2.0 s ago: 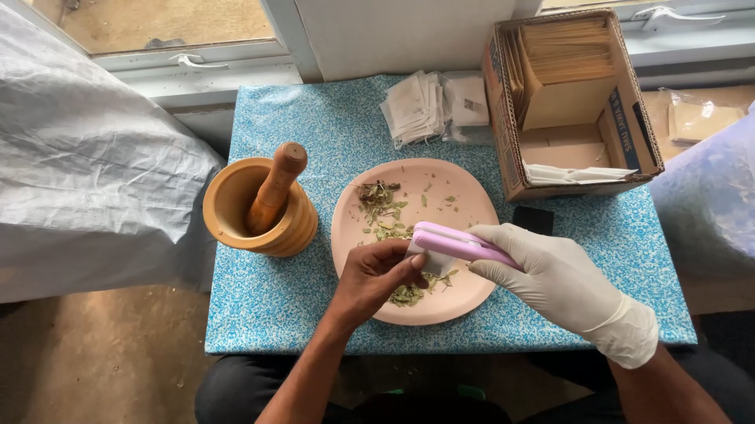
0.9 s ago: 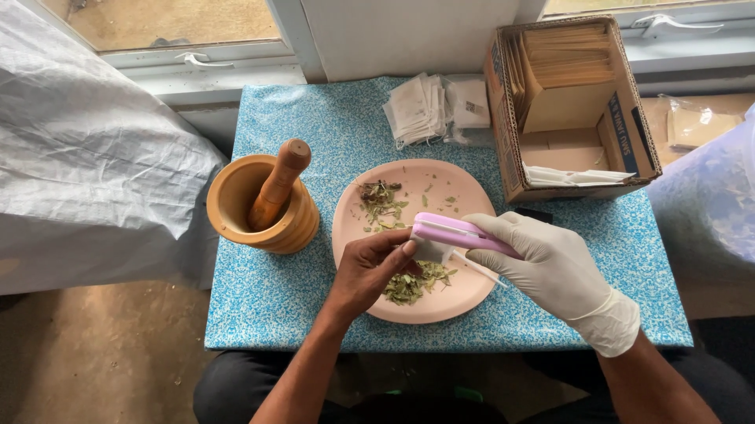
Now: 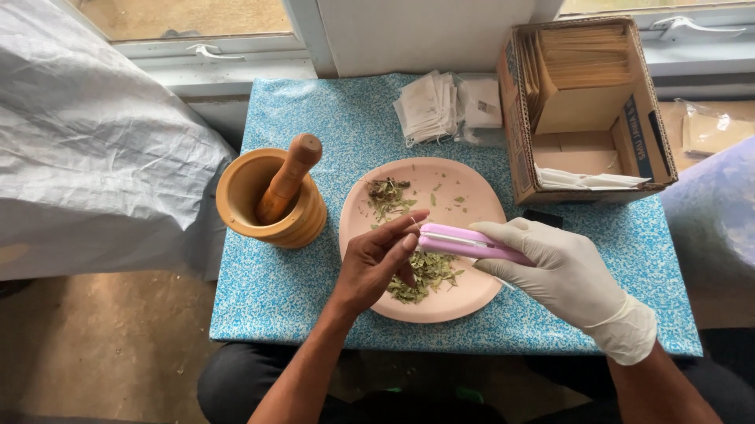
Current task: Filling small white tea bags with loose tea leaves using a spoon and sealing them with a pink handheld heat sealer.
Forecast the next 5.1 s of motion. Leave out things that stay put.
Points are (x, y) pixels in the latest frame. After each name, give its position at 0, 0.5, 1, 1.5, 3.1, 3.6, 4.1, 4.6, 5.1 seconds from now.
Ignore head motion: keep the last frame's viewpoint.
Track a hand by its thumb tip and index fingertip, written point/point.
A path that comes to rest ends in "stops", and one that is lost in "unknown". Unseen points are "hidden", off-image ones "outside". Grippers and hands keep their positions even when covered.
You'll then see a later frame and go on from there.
pink handheld heat sealer: (472, 244) (478, 255) (479, 256) (476, 260) (482, 234) (479, 228) (481, 227) (480, 226) (489, 227)
small white tea bag: (436, 240) (434, 261) (429, 262) (429, 267) (446, 237) (444, 232) (445, 232) (444, 231) (452, 231)
left hand: (414, 242)/(424, 214) (413, 256)/(428, 245) (393, 231)/(400, 235) (396, 228)/(404, 229) (348, 320)/(316, 325) unknown
right hand: (483, 268)/(473, 228) (489, 276)/(472, 244) (490, 278)/(471, 246) (488, 281)/(471, 250) (493, 254)/(480, 226) (492, 249)/(482, 218) (491, 248)/(482, 217) (488, 247)/(478, 219) (490, 247)/(486, 217)

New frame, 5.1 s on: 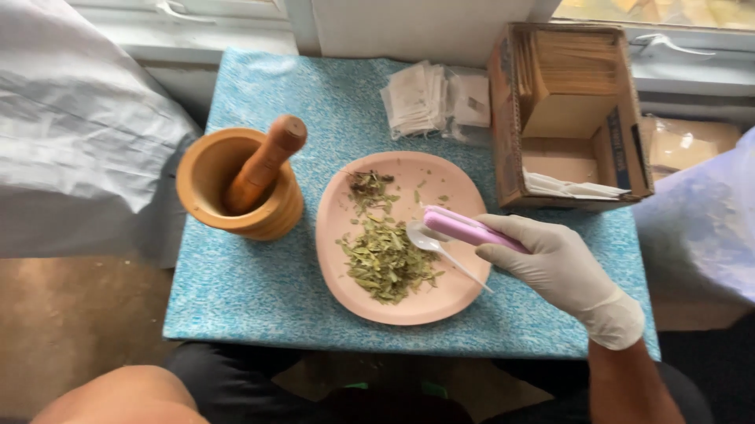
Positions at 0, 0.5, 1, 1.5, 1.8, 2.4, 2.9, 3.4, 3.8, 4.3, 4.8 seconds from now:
pink handheld heat sealer: (473, 231) (481, 232) (488, 231) (480, 246) (472, 245) (467, 255) (479, 259) (472, 260) (473, 261) (498, 266) (615, 261)
small white tea bag: (435, 232) (437, 231) (444, 225) (435, 246) (430, 248) (427, 257) (428, 260) (427, 262) (426, 263) (418, 249) (381, 231)
left hand: (141, 258)/(162, 216) outside/(194, 351) (386, 245)/(386, 221) (421, 252)/(422, 225) (417, 251)/(423, 225) (420, 250)/(428, 240) (418, 249)/(428, 240) (416, 248)/(426, 240) (415, 249)/(425, 242) (407, 248)/(416, 243) (368, 237)/(375, 229)
right hand: (474, 251)/(471, 219) (485, 252)/(475, 219) (491, 250)/(482, 217) (481, 262)/(469, 225) (478, 263)/(465, 226) (463, 262)/(460, 227) (462, 265)/(460, 229) (462, 264)/(458, 230) (461, 264)/(458, 230) (476, 271)/(477, 227) (580, 276)/(593, 235)

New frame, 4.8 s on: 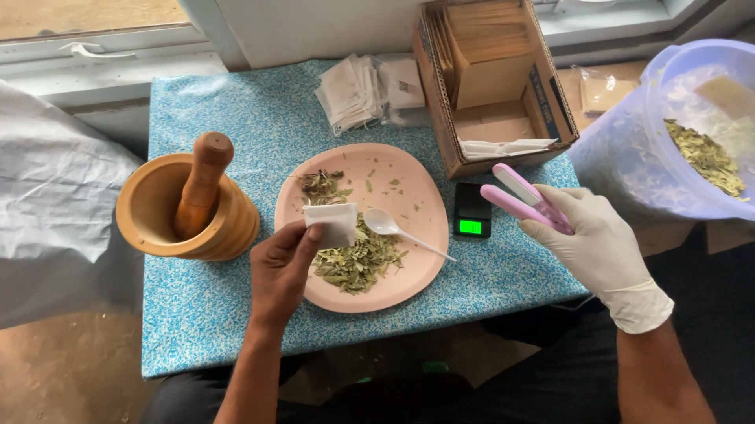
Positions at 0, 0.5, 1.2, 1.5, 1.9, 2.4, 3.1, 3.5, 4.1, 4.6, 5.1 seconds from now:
pink handheld heat sealer: (528, 203) (541, 203) (543, 214) stops
small white tea bag: (332, 225) (329, 227) (334, 227) (354, 233) (356, 236) (432, 163) (524, 134) (522, 144) (518, 145) hidden hidden
left hand: (319, 234)/(326, 225) (317, 235)/(325, 225) (321, 235)/(331, 220) (338, 240)/(348, 226) (344, 241)/(355, 231) (330, 236)/(344, 220) (316, 234)/(328, 218) stops
right hand: (528, 227)/(533, 186) (534, 222)/(552, 196) (534, 211)/(550, 190) (421, 226)/(408, 181) (363, 228)/(361, 215) (449, 146)/(446, 136) (529, 119)/(534, 115) (524, 139)/(529, 145) (507, 179)/(506, 125) (500, 182)/(487, 130) (504, 178)/(480, 120)

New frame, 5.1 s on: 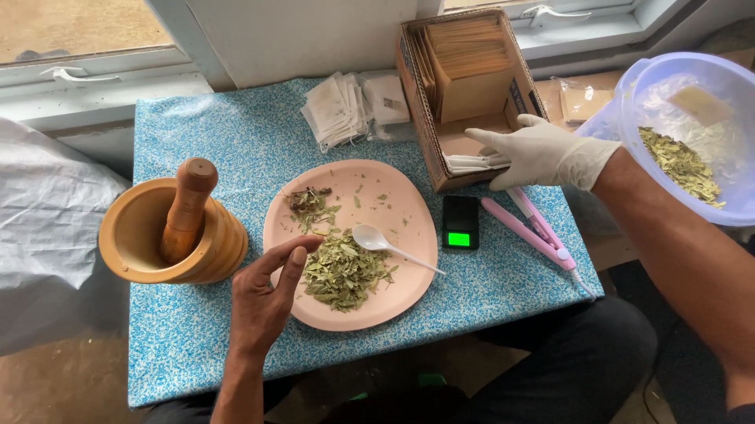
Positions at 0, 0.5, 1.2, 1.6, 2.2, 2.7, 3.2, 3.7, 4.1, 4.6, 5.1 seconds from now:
small white tea bag: hidden hidden hidden hidden (334, 100) (332, 103) (344, 108) (388, 252) (372, 241) (360, 241) (358, 230)
left hand: (304, 253)/(317, 240) (304, 254)/(313, 238) (300, 236)/(310, 220) (312, 110)/(317, 98) (322, 103)/(316, 83) (318, 90)/(320, 89) (337, 109)/(340, 112) (377, 258)/(386, 259) (341, 267)/(363, 210) (363, 251)/(357, 220) (348, 244)/(353, 210)
right hand: (491, 189)/(466, 133) (478, 162)/(472, 104) (408, 243)/(394, 243) (411, 239)/(399, 238) (420, 235)/(408, 235) (422, 235)/(411, 234) (432, 220)/(413, 218) (402, 233)/(387, 220) (388, 239)/(385, 229) (365, 233)/(357, 211) (379, 243)/(368, 222)

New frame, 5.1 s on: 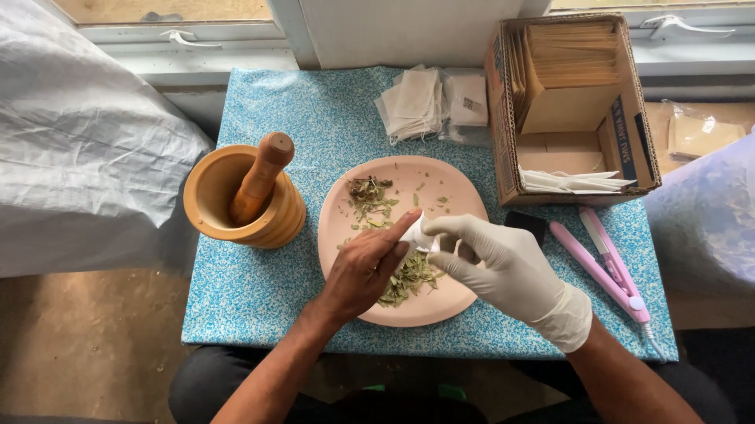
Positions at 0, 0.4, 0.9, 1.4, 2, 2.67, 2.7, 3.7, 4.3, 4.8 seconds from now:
small white tea bag: (416, 234) (416, 256) (407, 256) (412, 268) (376, 249) (348, 239) stops
white plastic spoon: (452, 262) (452, 262) (452, 262) (452, 262) (452, 262) (437, 251) (436, 249) (460, 285) (419, 313) (431, 292)
left hand: (404, 246)/(415, 214) (421, 282)/(432, 227) (419, 268)/(439, 253) (434, 300)/(443, 236) (385, 268)/(387, 235) (356, 253)/(354, 221) (355, 254)/(354, 221) (356, 257)/(350, 230) stops
right hand: (436, 252)/(429, 229) (437, 251)/(426, 246) (438, 251)/(417, 245) (429, 263)/(408, 262) (456, 250)/(450, 238) (457, 256)/(473, 252) (461, 254)/(476, 250) (501, 294)/(488, 279) (452, 317)/(441, 304) (460, 299)/(452, 287)

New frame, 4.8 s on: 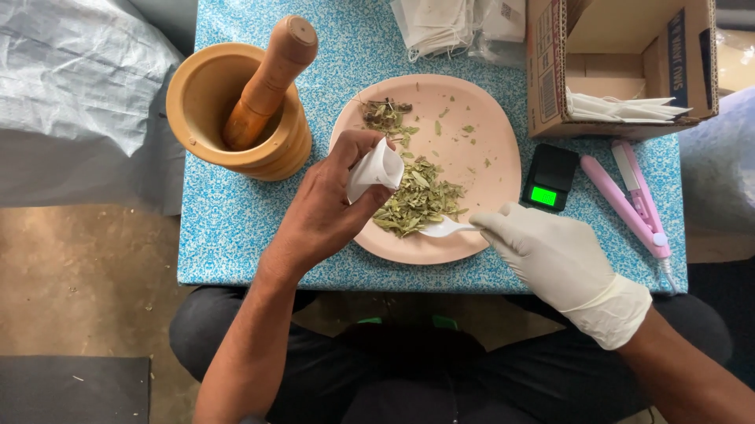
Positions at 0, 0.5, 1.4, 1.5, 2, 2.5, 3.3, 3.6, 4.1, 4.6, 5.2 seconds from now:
small white tea bag: (375, 171) (377, 171) (378, 173) (377, 174) (371, 175) (374, 171) (372, 172) (374, 173) (380, 175) (384, 177) (397, 186)
white plastic spoon: (462, 226) (482, 209) (459, 171) (461, 175) (433, 182) (484, 172) (479, 161) (464, 181) (484, 177) (485, 184) (509, 165)
left hand: (386, 190)/(384, 152) (387, 190)/(383, 152) (387, 191)/(383, 152) (386, 192)/(383, 150) (381, 192)/(379, 149) (384, 189)/(380, 150) (381, 189)/(377, 149) (384, 191)/(381, 152) (386, 194)/(385, 150) (389, 199)/(392, 153) (403, 206)/(406, 159)
right hand: (486, 235)/(478, 223) (511, 213)/(499, 201) (475, 180)/(469, 165) (486, 177)/(473, 165) (468, 169)/(448, 174) (513, 175)/(496, 165) (503, 163)/(487, 155) (475, 190)/(464, 179) (499, 179)/(484, 173) (508, 186)/(489, 180) (533, 168)/(511, 154)

